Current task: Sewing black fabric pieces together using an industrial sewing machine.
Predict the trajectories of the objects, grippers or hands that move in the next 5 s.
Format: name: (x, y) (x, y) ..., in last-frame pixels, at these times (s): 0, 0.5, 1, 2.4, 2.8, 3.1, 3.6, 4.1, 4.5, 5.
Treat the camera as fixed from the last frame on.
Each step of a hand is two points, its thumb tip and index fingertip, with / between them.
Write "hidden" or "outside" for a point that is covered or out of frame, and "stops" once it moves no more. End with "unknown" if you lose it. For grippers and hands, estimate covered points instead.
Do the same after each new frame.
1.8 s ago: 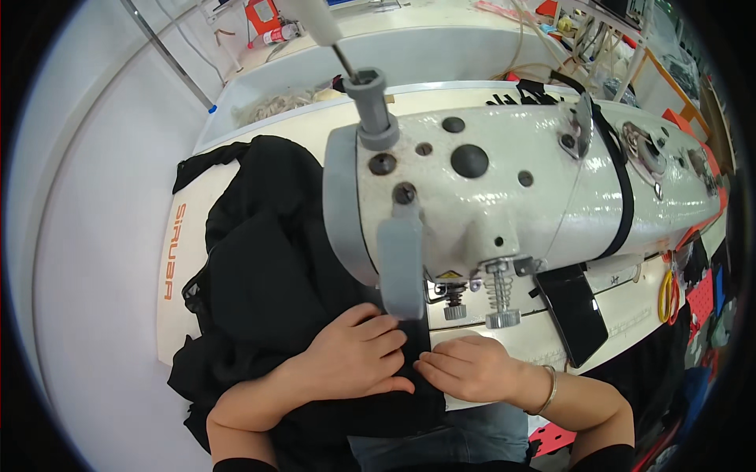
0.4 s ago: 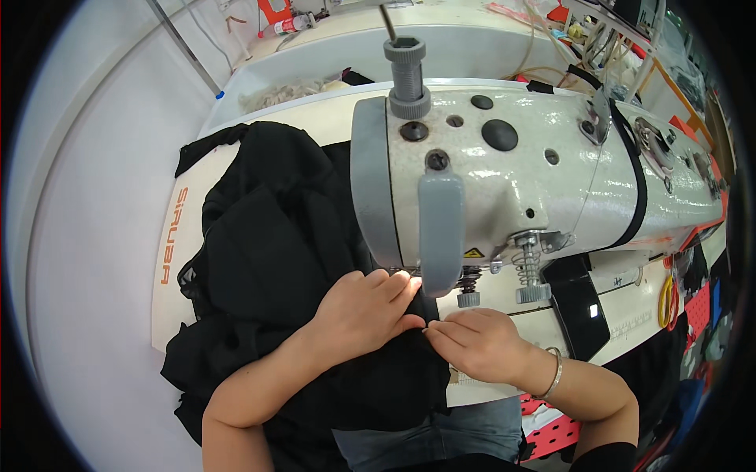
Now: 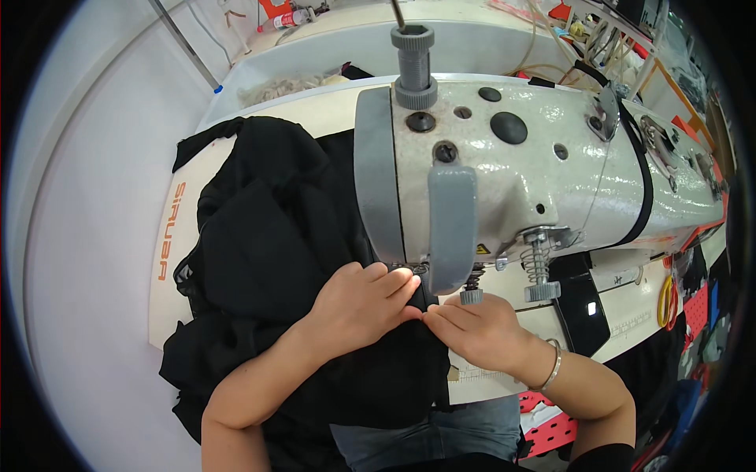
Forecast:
black zipper tape: (430, 321) (445, 347) (443, 343) (441, 347) (437, 342) (437, 331) (437, 327) (435, 332) (450, 326) (457, 326)
left hand: (414, 318)/(412, 283) (411, 353)/(398, 344) (409, 327)/(421, 299) (406, 316)/(418, 290) (405, 305)/(414, 281) (399, 287)/(408, 270) (404, 279)/(407, 270) (389, 333)/(404, 317) (389, 325)/(408, 308) (414, 350)/(432, 326)
right hand: (441, 323)/(434, 318) (431, 298)/(435, 295) (448, 304)/(439, 294) (440, 307)/(435, 304) (436, 299)/(433, 295) (434, 283)/(447, 287) (435, 281)/(436, 279) (453, 327)/(450, 319) (456, 321)/(440, 312) (461, 316)/(448, 303)

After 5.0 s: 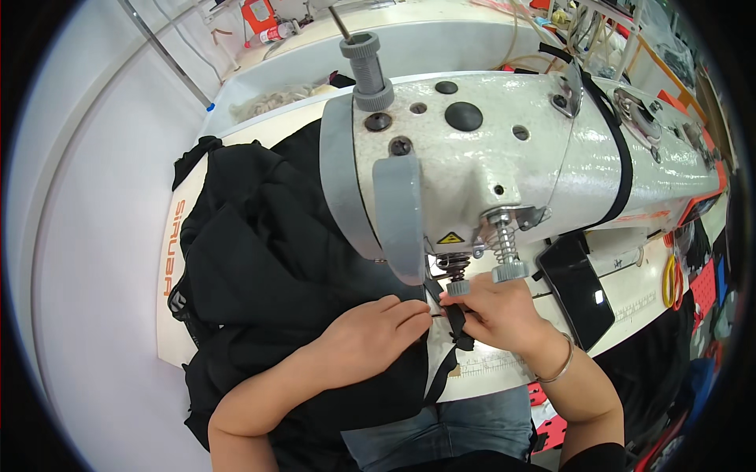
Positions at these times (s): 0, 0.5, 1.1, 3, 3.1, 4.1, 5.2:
black zipper tape: (455, 321) (453, 337) (441, 341) (435, 345) (435, 345) (433, 341) (434, 335)
left hand: (414, 348)/(430, 323) (353, 352)/(354, 344) (382, 319)/(362, 323) (416, 365)/(417, 340) (417, 364)/(416, 342) (410, 339)/(418, 316) (409, 310)/(412, 279)
right hand: (458, 311)/(444, 299) (454, 326)/(441, 322) (436, 351)/(417, 347) (444, 329)/(438, 325) (445, 330)/(437, 325) (439, 328)/(431, 324) (438, 313)/(437, 311)

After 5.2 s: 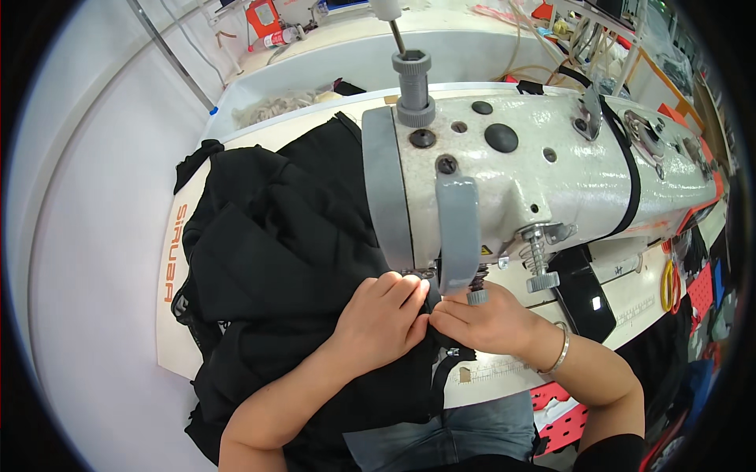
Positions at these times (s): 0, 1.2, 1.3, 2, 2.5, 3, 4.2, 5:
black zipper tape: (444, 342) (442, 321) (444, 321) (444, 322) (442, 323) (439, 321) (436, 304) (433, 300)
left hand: (419, 318)/(423, 288) (402, 317)/(420, 295) (403, 317)/(421, 295) (404, 319)/(419, 299) (403, 316)/(426, 287) (408, 313)/(423, 287) (408, 296)/(412, 279) (408, 296)/(409, 285)
right hand: (448, 321)/(447, 319) (444, 305)/(444, 300) (450, 303)/(445, 296) (447, 304)/(447, 303) (448, 312)/(436, 304) (445, 312)/(437, 304) (451, 303)/(438, 282) (453, 296)/(437, 279)

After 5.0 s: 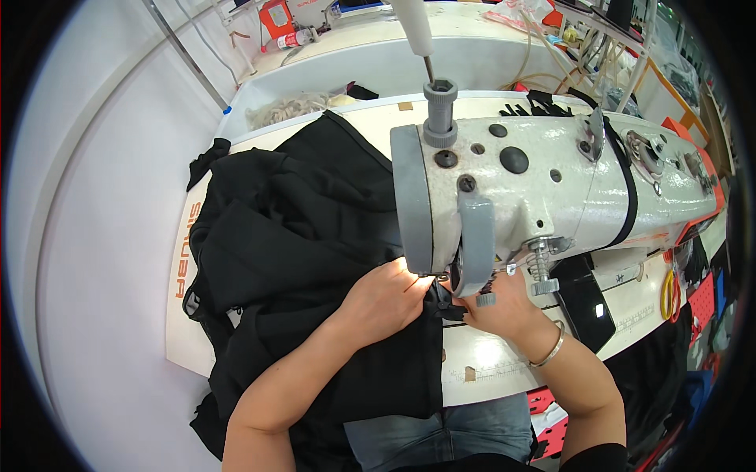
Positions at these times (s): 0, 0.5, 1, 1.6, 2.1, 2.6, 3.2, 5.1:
black garment: (310, 257) (304, 265) (270, 298) (302, 336) (274, 305) (264, 301) (259, 308) (73, 253)
black zipper tape: (442, 302) (437, 314) (402, 366) (417, 291) (418, 305) (389, 315) (379, 305) hidden
left hand: (418, 297)/(420, 288) (411, 303)/(416, 287) (409, 390)/(390, 370) (328, 261)/(312, 248) (409, 345)/(405, 337) (356, 254)/(352, 254) (352, 279)/(353, 243) unknown
right hand: (461, 299)/(446, 282) (461, 323)/(437, 304) (416, 356)/(406, 343) (445, 334)/(423, 323) (433, 354)/(425, 331) (427, 384)/(410, 362) (438, 384)/(423, 361) unknown

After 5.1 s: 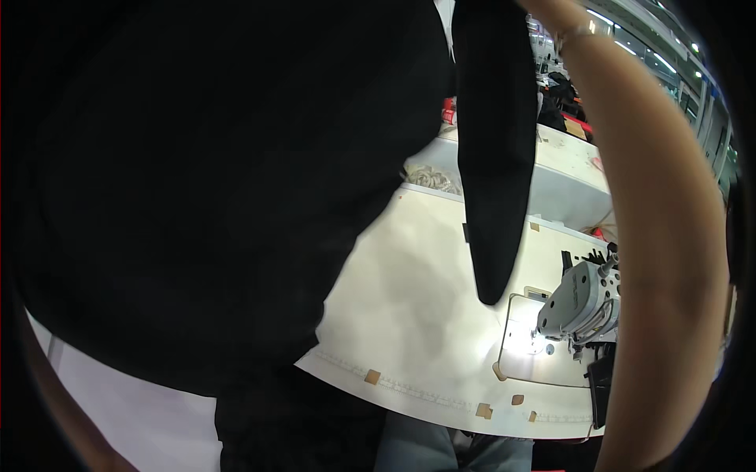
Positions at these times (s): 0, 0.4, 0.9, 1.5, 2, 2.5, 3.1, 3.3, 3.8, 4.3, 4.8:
black garment: (236, 177) (387, 303) (437, 316) (434, 313) (426, 325) stops
black zipper tape: hidden (469, 385) (496, 370) (503, 382) stops
white-handled awl: (611, 192) (611, 192) (611, 192) (611, 192) (568, 292) (494, 389) (472, 394) (472, 395) (475, 395) (471, 393) (477, 402)
right hand: outside (466, 280)/(472, 275) (472, 415)/(488, 389) (615, 262)/(622, 236) (564, 400)/(552, 391) (498, 397)/(490, 377) (487, 404)/(469, 387) (487, 404)/(470, 388) (486, 405)/(470, 388) (472, 401)/(474, 382) (471, 408)/(481, 396)

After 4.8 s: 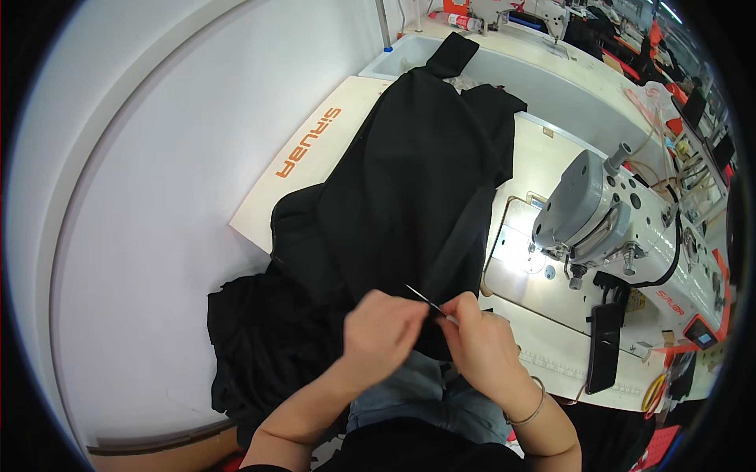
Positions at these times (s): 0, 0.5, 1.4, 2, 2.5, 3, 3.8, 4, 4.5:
black garment: (396, 212) (393, 210) (414, 197) (386, 219) (395, 212) (400, 210) (407, 209) (412, 201) (412, 211)
black zipper tape: (481, 296) (481, 296) (481, 296) (481, 296) (481, 296) (481, 299) (480, 303) (475, 313) (500, 297)
white-handled awl: (444, 314) (475, 321) (684, 87) (657, 104) stops
left hand: (418, 312)/(423, 305) (414, 295)/(415, 288) (401, 292)/(402, 286) (376, 329)/(378, 319) (396, 324)/(396, 322) (398, 321)/(399, 319) (402, 336)/(422, 320) (429, 235)/(456, 226) (450, 184)/(473, 186)
right hand: (439, 322)/(451, 308) (467, 327)/(479, 316) (657, 149)/(658, 151) (419, 353)/(424, 334) (417, 334)/(425, 325) (442, 280)/(451, 276) (483, 275)/(491, 260) (455, 329)/(461, 320) (395, 334)/(439, 297)

